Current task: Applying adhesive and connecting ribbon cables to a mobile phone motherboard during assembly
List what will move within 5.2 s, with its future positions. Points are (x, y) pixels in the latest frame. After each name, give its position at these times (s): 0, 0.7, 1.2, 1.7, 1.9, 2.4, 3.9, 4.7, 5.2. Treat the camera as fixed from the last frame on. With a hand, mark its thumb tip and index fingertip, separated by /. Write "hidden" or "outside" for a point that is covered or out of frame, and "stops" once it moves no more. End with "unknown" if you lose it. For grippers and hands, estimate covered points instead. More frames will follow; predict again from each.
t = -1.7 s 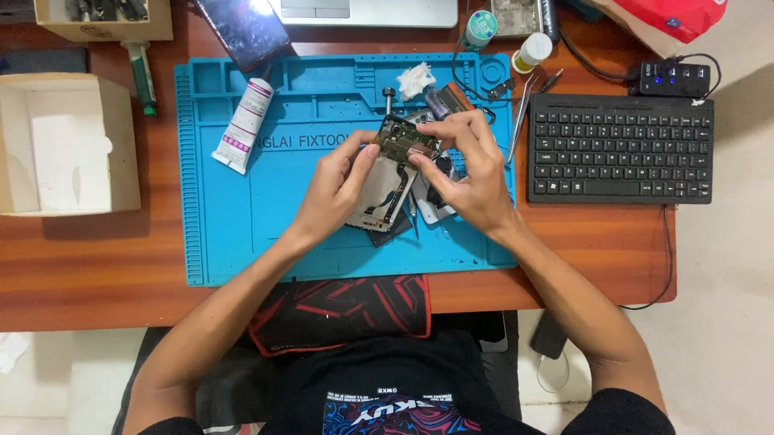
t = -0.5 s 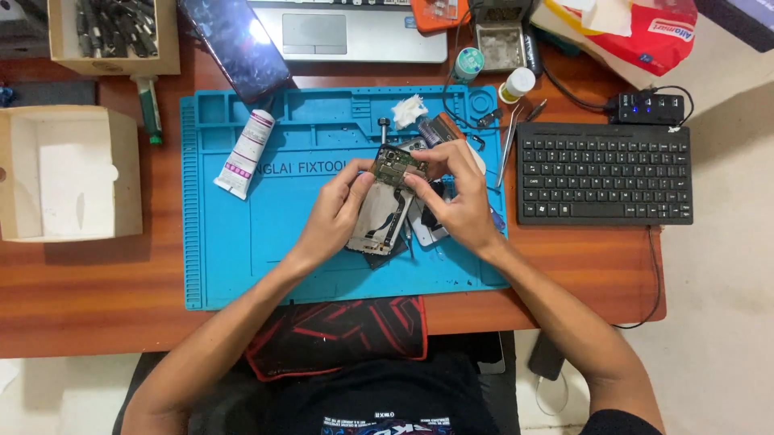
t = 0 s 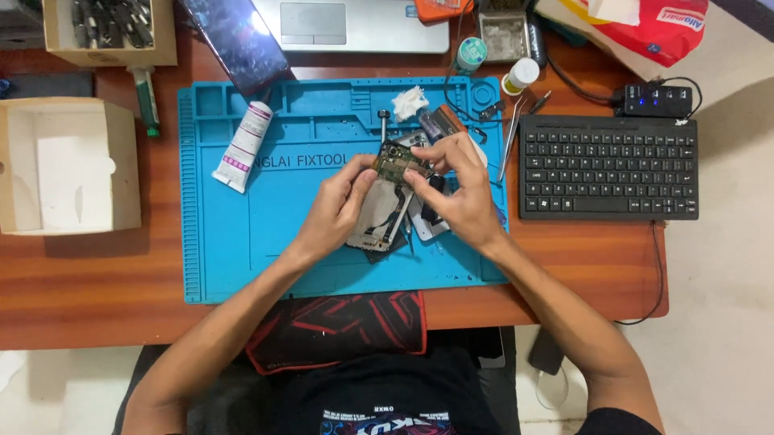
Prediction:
open phone chassis with green motherboard: (386, 196) (392, 197) (397, 212) (400, 228) (399, 230) (401, 226) (406, 210) (402, 201) (400, 203)
left hand: (368, 169)/(391, 168) (371, 171)/(393, 172) (389, 187)/(398, 179) (389, 195)/(385, 199) (385, 187)/(386, 206) (390, 182)/(389, 204) (389, 191)/(396, 179) (381, 182)/(396, 166) (379, 185)/(393, 170)
right hand: (409, 172)/(416, 151) (414, 161)/(406, 167) (409, 176)/(411, 186) (408, 181)/(416, 199) (404, 183)/(413, 200) (408, 178)/(415, 194) (419, 170)/(420, 179) (404, 185)/(398, 166) (401, 189)/(393, 171)

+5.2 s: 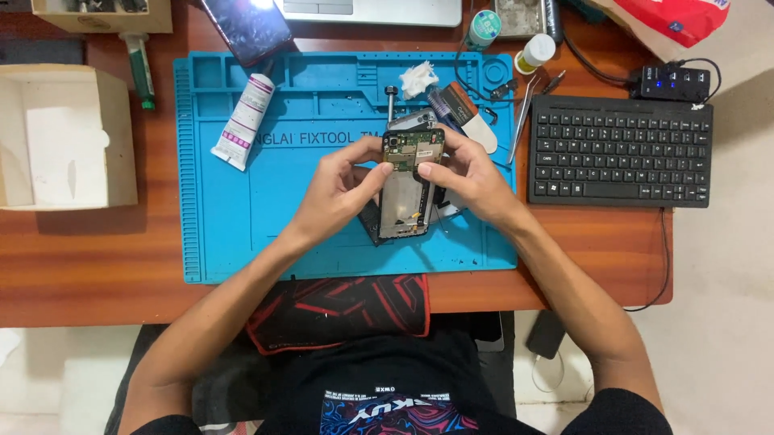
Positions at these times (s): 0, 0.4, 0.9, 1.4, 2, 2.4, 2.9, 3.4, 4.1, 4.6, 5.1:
open phone chassis with green motherboard: (409, 182) (408, 186) (391, 178) (379, 216) (375, 218) (378, 217) (392, 180) (393, 185) (391, 189) (387, 187) (371, 143)
left hand: (387, 163)/(402, 148) (390, 166)/(405, 151) (390, 167)/(401, 134) (386, 197)/(407, 187) (383, 200)/(408, 194) (380, 198)/(404, 191) (377, 151)/(406, 130) (392, 174)/(399, 141) (393, 165)/(396, 151) (396, 161)/(397, 153) (368, 161)/(359, 114)
right hand: (411, 168)/(403, 148) (407, 171)/(406, 152) (417, 167)/(427, 138) (399, 206)/(402, 202) (400, 204)/(402, 208) (402, 201)/(402, 210) (427, 153)/(409, 160) (430, 155)/(407, 162) (420, 163)/(403, 169) (419, 162)/(403, 163) (460, 117)/(452, 99)

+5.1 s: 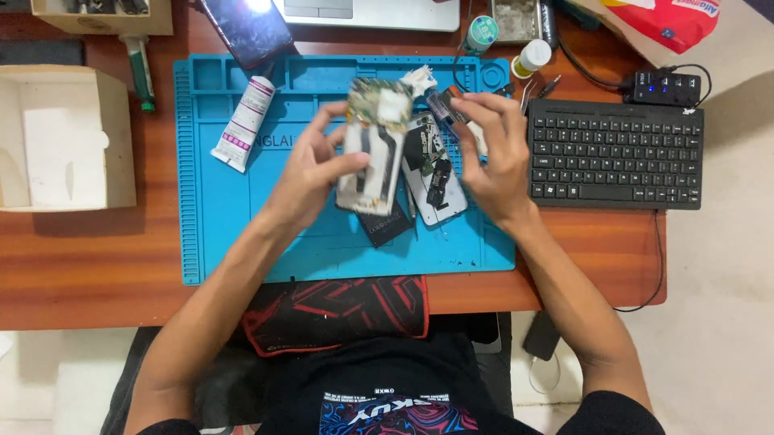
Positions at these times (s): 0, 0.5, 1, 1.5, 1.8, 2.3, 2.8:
open phone chassis with green motherboard: (374, 145) (326, 109) (329, 112) (378, 148) (396, 156) (398, 159) (394, 151)
black phone battery: (383, 222) (383, 222) (374, 231) (397, 171) (395, 175) (398, 178) (392, 170)
left hand: (371, 163)/(361, 116) (322, 106)/(314, 85) (326, 101)/(305, 89) (379, 139)/(368, 132) (377, 145)/(384, 147) (394, 160)/(391, 144) (388, 154)/(386, 141)
right hand: (460, 120)/(454, 103) (369, 256)/(374, 184) (374, 238)/(355, 214) (416, 172)/(409, 137) (409, 171)/(419, 143) (406, 168)/(429, 134) (411, 169)/(418, 153)

